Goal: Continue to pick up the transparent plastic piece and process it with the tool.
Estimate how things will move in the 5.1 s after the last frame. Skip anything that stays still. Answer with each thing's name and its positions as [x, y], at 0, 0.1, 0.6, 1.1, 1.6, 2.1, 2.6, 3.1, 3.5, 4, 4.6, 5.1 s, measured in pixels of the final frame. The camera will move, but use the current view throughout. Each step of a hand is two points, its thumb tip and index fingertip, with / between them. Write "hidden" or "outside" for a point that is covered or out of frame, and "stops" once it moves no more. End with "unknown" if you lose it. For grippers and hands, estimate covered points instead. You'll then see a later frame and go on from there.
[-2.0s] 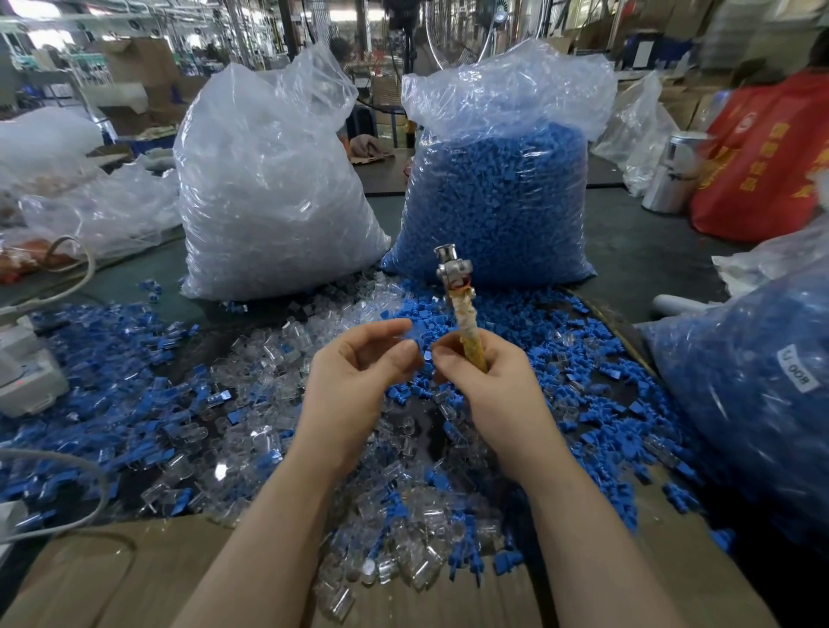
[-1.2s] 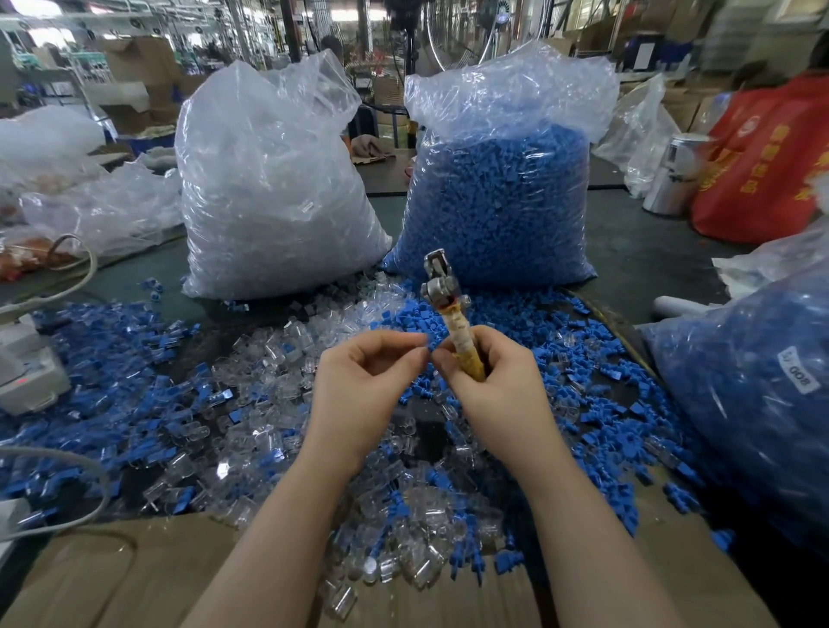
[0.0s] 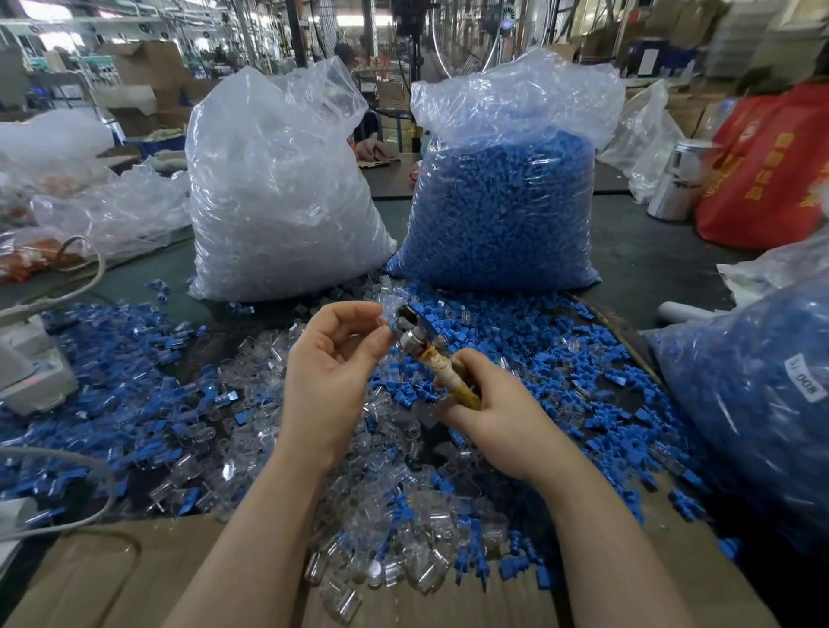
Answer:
metal pliers with yellow taped handle: [437, 361] [437, 361] [439, 364] [459, 356] [468, 343] [459, 344] [458, 333] [470, 324] [472, 323] [497, 308] [471, 318] [466, 322]
small transparent plastic piece: [390, 319] [393, 318] [395, 316] [195, 358] hidden hidden hidden hidden hidden hidden hidden hidden
small transparent plastic piece: hidden hidden hidden hidden hidden hidden hidden hidden hidden [416, 344] [431, 352] [432, 350]
left hand: [391, 334]/[386, 314] [393, 336]/[387, 313] [398, 334]/[390, 307] [187, 353]/[194, 341] [326, 336]/[329, 329] [389, 393]/[415, 387] [425, 362]/[434, 355] [440, 392]/[430, 373] [429, 420]/[425, 414] [412, 359]/[413, 339] [425, 373]/[426, 343] [433, 365]/[430, 343]
right hand: [429, 409]/[445, 392] [431, 409]/[447, 393] [456, 413]/[450, 396] [464, 382]/[473, 373] [476, 371]/[482, 373] [461, 369]/[472, 380] [446, 367]/[458, 389] [444, 360]/[450, 370] [450, 353]/[458, 369] [458, 336]/[462, 352] [441, 351]/[449, 364] [438, 350]/[446, 363]

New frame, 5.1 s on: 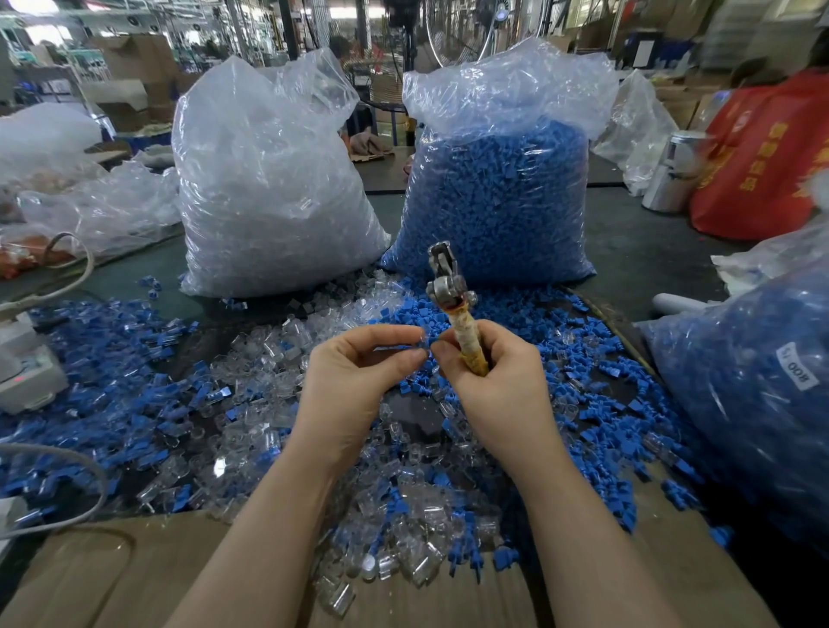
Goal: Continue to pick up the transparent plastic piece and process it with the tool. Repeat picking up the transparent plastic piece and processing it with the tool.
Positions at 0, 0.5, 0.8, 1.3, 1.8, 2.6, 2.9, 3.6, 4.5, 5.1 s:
metal pliers with yellow taped handle: [460, 315] [450, 321] [451, 330] [439, 356] [437, 361] [466, 332] [467, 335] [464, 333] [461, 333] [459, 326]
small transparent plastic piece: [426, 343] [423, 341] [411, 330] [393, 317] [392, 317] hidden hidden hidden hidden hidden
left hand: [427, 358]/[424, 336] [426, 357]/[417, 338] [416, 340]/[403, 324] [393, 330]/[383, 311] [396, 335]/[384, 312] [150, 365]/[164, 344] [255, 317]/[265, 318] [415, 390]/[426, 389] [430, 403]/[429, 392] [421, 358]/[425, 338]
right hand: [432, 343]/[440, 356] [429, 347]/[432, 357] [433, 362]/[438, 365] [432, 393]/[440, 380] [451, 400]/[450, 392] [466, 369]/[478, 368] [468, 367]/[478, 367] [466, 367]/[480, 371] [461, 367]/[473, 374] [437, 351]/[447, 368]

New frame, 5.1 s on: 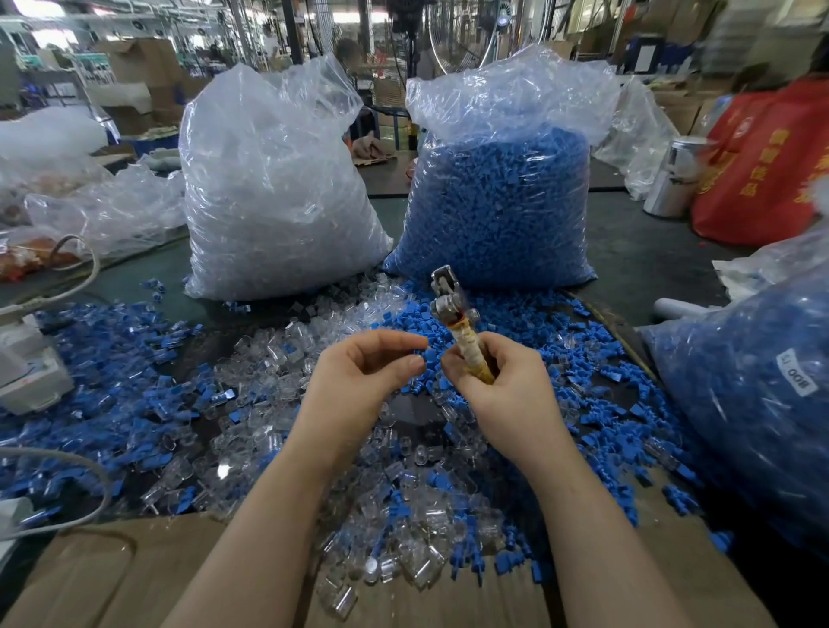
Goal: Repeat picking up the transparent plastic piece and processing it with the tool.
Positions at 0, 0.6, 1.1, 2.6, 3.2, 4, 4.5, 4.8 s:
metal pliers with yellow taped handle: [461, 330] [460, 328] [461, 329] [457, 325] [459, 325] [442, 354] [440, 361] [439, 362]
small transparent plastic piece: hidden hidden [397, 409] [430, 349] [430, 349] [395, 312] stops
left hand: [423, 362]/[428, 342] [386, 400]/[405, 395] [395, 403]/[409, 401] [432, 364]/[430, 345] [432, 362]/[427, 339] [397, 334]/[389, 302] [404, 333]/[393, 304] [405, 334]/[392, 303]
right hand: [439, 355]/[449, 372] [444, 352]/[463, 375] [450, 355]/[455, 363] [438, 354]/[441, 360] [437, 357]/[438, 358] [435, 389]/[449, 381] [449, 401]/[445, 385] [456, 403]/[445, 383]

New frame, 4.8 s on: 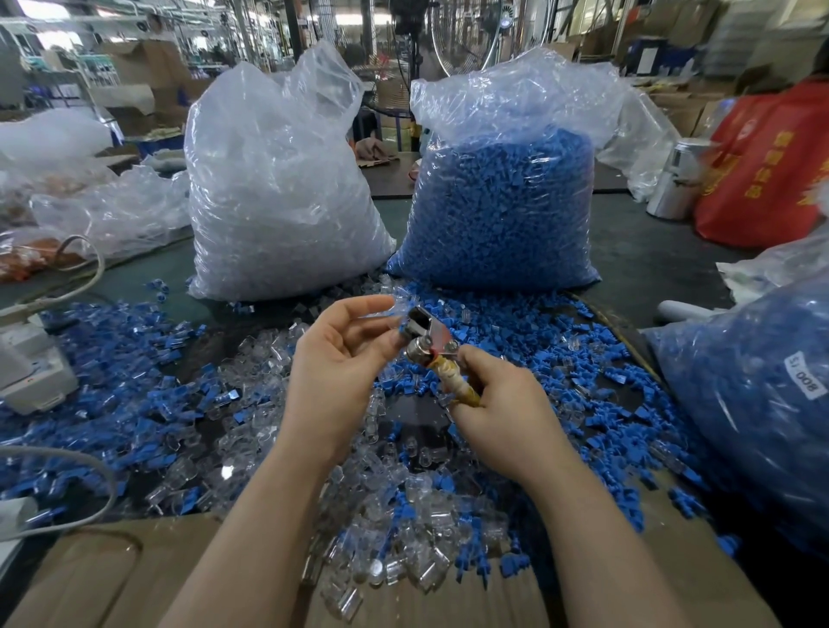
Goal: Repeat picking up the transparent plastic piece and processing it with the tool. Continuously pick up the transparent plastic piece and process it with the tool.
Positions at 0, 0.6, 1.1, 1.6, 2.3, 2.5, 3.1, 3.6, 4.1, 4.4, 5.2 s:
metal pliers with yellow taped handle: [442, 364] [456, 355] [461, 351] [449, 358] [454, 341] [453, 343] [453, 342] [469, 331] [473, 326] [480, 324] [465, 333]
small transparent plastic piece: [400, 311] [188, 355] hidden hidden hidden hidden hidden hidden hidden hidden hidden
small transparent plastic piece: hidden hidden hidden hidden hidden hidden [387, 405] [413, 349] [411, 342] [428, 344] [437, 346]
left hand: [408, 336]/[395, 304] [200, 348]/[205, 338] [362, 355]/[358, 358] [407, 406]/[398, 415] [426, 376]/[434, 357] [432, 384]/[435, 360] [366, 406]/[381, 400] [410, 359]/[405, 347] [412, 354]/[416, 332] [422, 354]/[427, 335] [428, 354]/[431, 343]
right hand: [459, 405]/[448, 385] [458, 384]/[457, 366] [464, 374]/[464, 363] [450, 380]/[455, 374] [431, 361]/[443, 380] [436, 364]/[443, 380] [441, 361]/[457, 379] [449, 350]/[463, 375] [448, 345]/[457, 365] [451, 341]/[460, 362] [441, 352]/[461, 375]

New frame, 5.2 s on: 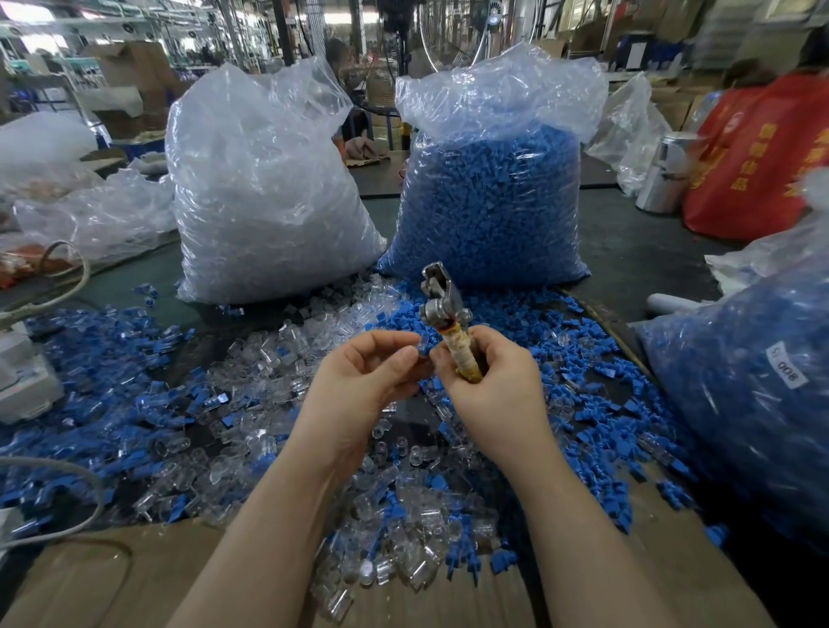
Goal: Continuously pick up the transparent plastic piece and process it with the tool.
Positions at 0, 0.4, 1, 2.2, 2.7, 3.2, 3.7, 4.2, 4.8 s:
metal pliers with yellow taped handle: [452, 331] [453, 333] [451, 338] [432, 364] [449, 346] stops
small transparent plastic piece: [425, 346] [426, 347] [403, 329] [392, 317] [232, 337] hidden hidden hidden hidden
left hand: [416, 354]/[419, 343] [425, 360]/[422, 338] [400, 340]/[401, 320] [394, 338]/[392, 305] [230, 336]/[235, 334] [242, 320]/[252, 326] [401, 398]/[408, 350] [406, 416]/[417, 391] [406, 373]/[404, 366]
right hand: [429, 351]/[449, 374] [432, 354]/[450, 377] [429, 362]/[436, 368] [444, 399]/[441, 397] [453, 382]/[449, 373] [455, 380]/[453, 374] [461, 375]/[469, 381] [462, 374]/[472, 384] [448, 373]/[455, 380]

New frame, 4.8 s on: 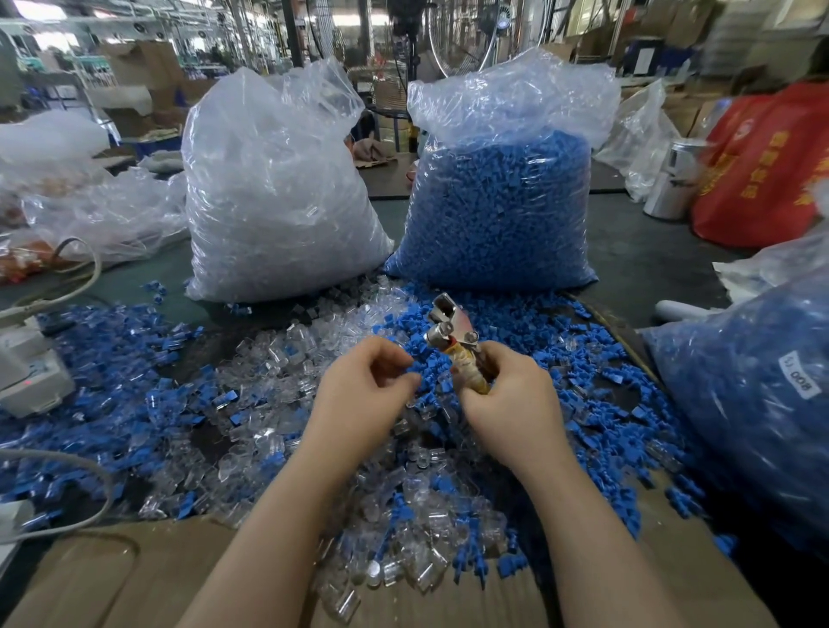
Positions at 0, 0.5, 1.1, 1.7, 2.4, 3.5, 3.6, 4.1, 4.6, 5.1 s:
small transparent plastic piece: hidden hidden hidden [410, 394] [416, 366] [428, 362] [428, 361] [424, 362] [401, 343] [425, 363]
left hand: [416, 374]/[414, 367] [430, 375]/[425, 354] [410, 415]/[406, 399] [415, 396]/[414, 377] [422, 377]/[419, 356] [429, 375]/[429, 354] [430, 375]/[430, 354] [421, 376]/[425, 360] [406, 358]/[401, 333] [424, 374]/[427, 361]
right hand: [457, 374]/[464, 382] [434, 363]/[442, 372] [438, 360]/[460, 385] [440, 355]/[463, 382] [434, 362]/[448, 380] [433, 363]/[440, 376] [434, 366]/[441, 378] [428, 371]/[433, 376] [432, 374]/[444, 381] [429, 370]/[440, 382]

